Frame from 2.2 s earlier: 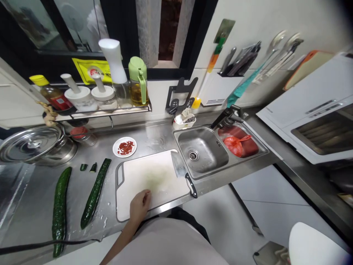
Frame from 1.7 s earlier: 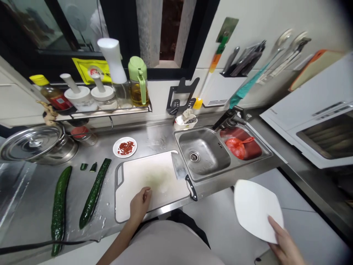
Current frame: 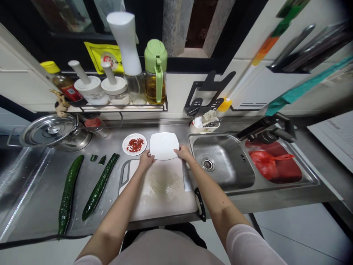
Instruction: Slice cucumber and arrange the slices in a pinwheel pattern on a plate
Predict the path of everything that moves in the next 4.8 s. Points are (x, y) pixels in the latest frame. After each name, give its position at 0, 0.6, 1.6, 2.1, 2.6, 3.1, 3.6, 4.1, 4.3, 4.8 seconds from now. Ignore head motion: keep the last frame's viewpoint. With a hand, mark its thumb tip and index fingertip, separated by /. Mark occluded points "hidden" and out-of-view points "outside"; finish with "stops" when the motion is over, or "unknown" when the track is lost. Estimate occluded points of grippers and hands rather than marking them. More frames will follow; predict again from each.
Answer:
cucumber with trimmed end: (101, 186) (101, 186) (101, 186) (101, 186) (99, 183) (111, 180) (127, 197) stops
black-handled cleaver: (194, 188) (194, 188) (194, 188) (194, 189) (194, 191) (196, 191) (197, 195) (189, 195) (181, 193) (164, 187)
left hand: (156, 155)/(152, 152) (154, 156)/(152, 153) (126, 174)/(124, 170) (113, 173)/(111, 169) (111, 172)/(105, 164) (117, 178)/(117, 167) (138, 195)/(140, 181) (137, 195)/(139, 181) (142, 192)/(140, 180) (148, 183)/(152, 177)
right hand: (175, 150)/(177, 150) (174, 150)/(177, 150) (196, 170)/(196, 169) (195, 186)/(196, 182) (194, 188)/(197, 184) (196, 188)/(199, 187) (198, 192)/(200, 190) (188, 192)/(186, 191) (181, 191)/(178, 190) (167, 191)/(166, 185)

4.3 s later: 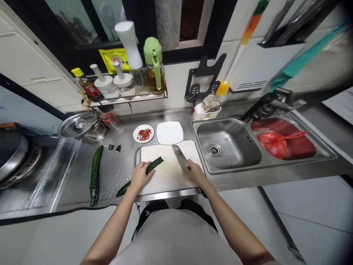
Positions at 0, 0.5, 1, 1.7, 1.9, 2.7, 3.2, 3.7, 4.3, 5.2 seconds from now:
black-handled cleaver: (186, 165) (171, 162) (166, 161) (165, 162) (165, 161) (165, 160) (165, 160) (169, 162) (182, 165) (179, 158)
thin cucumber slice: hidden hidden hidden hidden hidden hidden hidden hidden (166, 161) (147, 149)
left hand: (153, 170)/(151, 162) (158, 163)/(161, 158) (158, 163)/(162, 159) (158, 163)/(162, 160) (158, 163)/(162, 160) (158, 163)/(162, 159) (158, 162)/(162, 159) (157, 160)/(157, 155) (166, 162)/(167, 159) (145, 150)/(146, 148)
right hand: (187, 168)/(185, 167) (175, 167)/(174, 164) (171, 170)/(168, 167) (170, 170)/(167, 167) (170, 169)/(167, 167) (170, 169)/(166, 165) (169, 168)/(165, 165) (174, 166)/(171, 163) (181, 166)/(174, 160) (184, 164)/(182, 161)

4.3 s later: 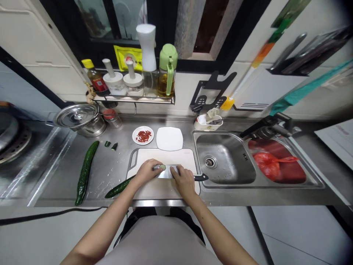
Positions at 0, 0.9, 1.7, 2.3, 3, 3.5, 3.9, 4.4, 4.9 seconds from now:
black-handled cleaver: (178, 174) (177, 166) (171, 169) (163, 168) stops
thin cucumber slice: (163, 167) (144, 151) stops
left hand: (162, 169)/(163, 166) (142, 152)/(143, 150) (152, 165)/(155, 163) (155, 167)/(158, 164) stops
right hand: (176, 174)/(171, 168) (180, 173)/(178, 170) (173, 173)/(172, 171) (167, 176)/(165, 172) (166, 180)/(162, 176) (166, 178)/(162, 172) stops

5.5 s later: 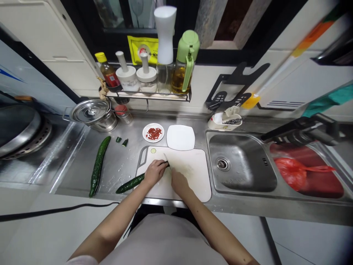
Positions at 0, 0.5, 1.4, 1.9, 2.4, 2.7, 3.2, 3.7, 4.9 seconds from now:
black-handled cleaver: (171, 167) (174, 171) (183, 179) (185, 182) (189, 181) (189, 180) (189, 178) (185, 173) (172, 169)
thin cucumber slice: hidden hidden (167, 170) (165, 165) (156, 151) stops
left hand: (164, 167)/(169, 164) (165, 167)/(168, 164) (169, 171)/(167, 168) (164, 164)/(164, 165) (156, 152)/(157, 150) (154, 151)/(156, 146) (153, 151)/(153, 150) (158, 167)/(160, 166) (165, 168)/(168, 165)
right hand: (175, 177)/(172, 171) (179, 175)/(176, 173) (184, 181)/(180, 174) (186, 184)/(182, 177) (191, 185)/(187, 177) (191, 185)/(188, 177) (192, 182)/(189, 175) (189, 178)/(187, 175) (176, 178)/(174, 174)

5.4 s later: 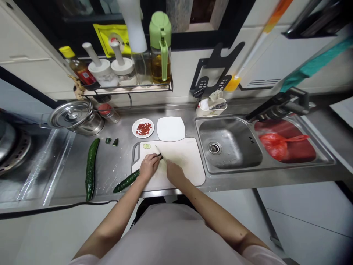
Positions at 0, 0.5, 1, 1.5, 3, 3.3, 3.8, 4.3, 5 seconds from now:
black-handled cleaver: (165, 160) (166, 161) (166, 160) hidden (179, 161) (181, 162) (184, 167) (183, 167) (185, 168)
thin cucumber slice: hidden hidden hidden hidden (164, 154) (164, 156) (166, 164) (159, 156) (151, 145)
left hand: (159, 159)/(162, 157) (159, 159)/(162, 157) (159, 159)/(162, 157) (159, 159)/(162, 157) (147, 152)/(149, 149) (152, 151)/(155, 149) (163, 163)/(165, 162) (157, 156)/(157, 155) (149, 145)/(150, 145)

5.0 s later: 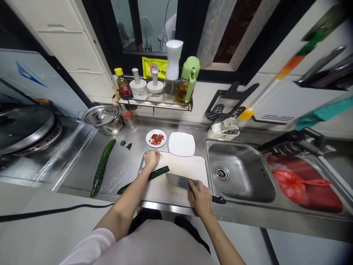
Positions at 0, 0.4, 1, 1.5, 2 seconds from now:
black-handled cleaver: (191, 185) (191, 183) (191, 174) (185, 173) (173, 174)
left hand: (159, 155)/(159, 155) (159, 155)/(158, 154) (156, 155)/(156, 156) (165, 170)/(166, 169) (166, 171)/(169, 169)
right hand: (193, 188)/(189, 181) (193, 187)/(189, 180) (191, 178)/(189, 178) (185, 176)/(183, 177) (177, 181)/(175, 178)

